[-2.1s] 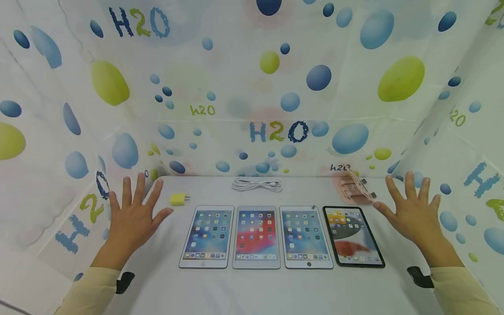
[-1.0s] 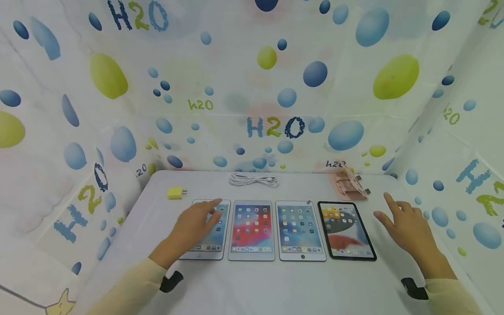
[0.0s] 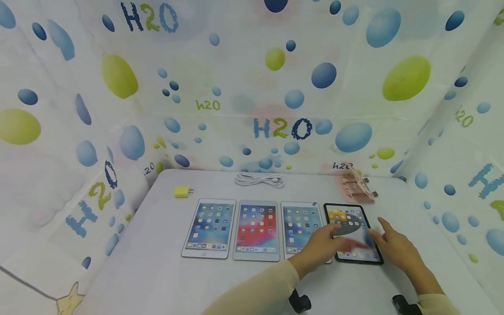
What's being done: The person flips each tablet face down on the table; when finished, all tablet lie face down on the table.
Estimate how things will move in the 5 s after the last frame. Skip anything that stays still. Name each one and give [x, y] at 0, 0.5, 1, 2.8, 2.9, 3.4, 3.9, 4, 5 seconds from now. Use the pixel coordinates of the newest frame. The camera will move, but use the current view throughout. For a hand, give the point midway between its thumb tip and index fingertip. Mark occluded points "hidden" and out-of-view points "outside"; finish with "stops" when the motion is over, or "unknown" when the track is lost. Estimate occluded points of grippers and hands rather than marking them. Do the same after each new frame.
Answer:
gray tablet with black bezel: [352, 233] [352, 233] [351, 233] [349, 222] [349, 221] [342, 221] [345, 221] [348, 222] [351, 230]
left hand: [340, 234] [339, 232] [338, 228] [347, 224] [347, 223] [343, 221] [339, 223] [337, 226] [333, 237]
right hand: [368, 224] [369, 225] [372, 224] [361, 219] [357, 218] [344, 218] [346, 224] [351, 225] [357, 229]

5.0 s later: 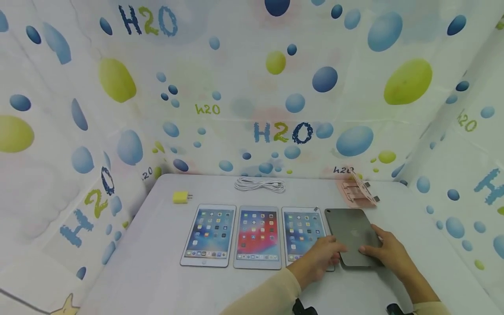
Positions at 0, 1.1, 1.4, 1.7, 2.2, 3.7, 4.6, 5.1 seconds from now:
gold tablet with dark home button: [306, 238] [306, 238] [306, 238] [306, 238] [306, 238] [299, 229] [298, 227] [307, 230]
left hand: [336, 243] [344, 242] [322, 237] [288, 232] [286, 236] [297, 232] [294, 230] [289, 232]
right hand: [359, 235] [359, 242] [358, 242] [357, 244] [323, 235] [304, 225] [294, 225] [305, 229]

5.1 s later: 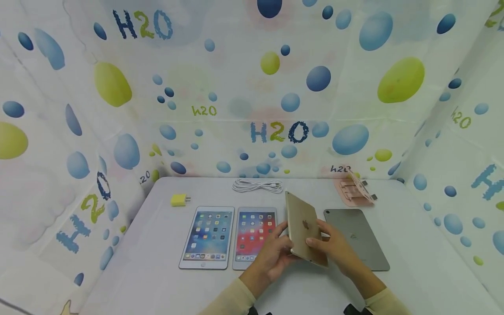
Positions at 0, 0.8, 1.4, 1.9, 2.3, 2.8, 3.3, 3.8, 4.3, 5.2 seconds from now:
gold tablet with dark home button: [306, 229] [305, 236] stops
left hand: [287, 232] [285, 244] [283, 241] [283, 240] [254, 235] [232, 234] [233, 236] [235, 236] [237, 236] [250, 232]
right hand: [304, 229] [311, 235] [308, 238] [309, 239] [300, 233] [273, 230] [271, 231] [271, 229] [275, 227] [263, 222]

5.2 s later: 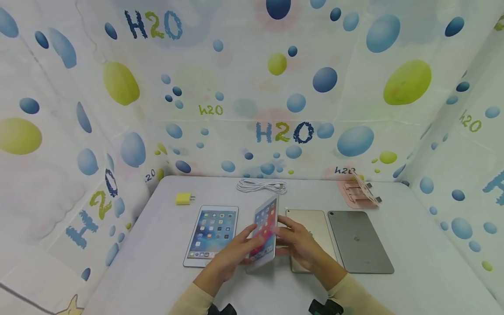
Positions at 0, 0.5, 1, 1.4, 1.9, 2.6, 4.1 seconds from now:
left hand: [254, 231] [256, 229] [254, 227] [250, 227] [241, 241] [243, 249] [189, 247]
right hand: [267, 221] [256, 226] [256, 225] [271, 222] [271, 226] [271, 228] [234, 225]

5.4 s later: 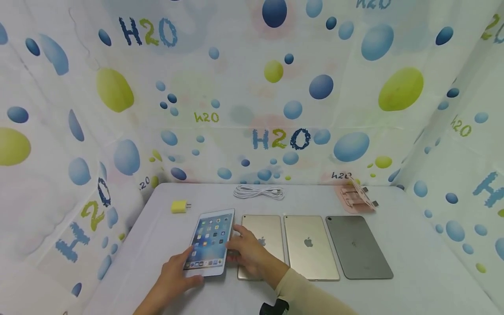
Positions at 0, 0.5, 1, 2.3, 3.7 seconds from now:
gold tablet with blue wallpaper and white home button: [210, 242] [208, 240] [206, 234] [202, 234] [211, 244]
left hand: [194, 263] [196, 265] [192, 262] [177, 250] [186, 267]
right hand: [222, 235] [209, 234] [201, 228] [218, 226] [225, 229]

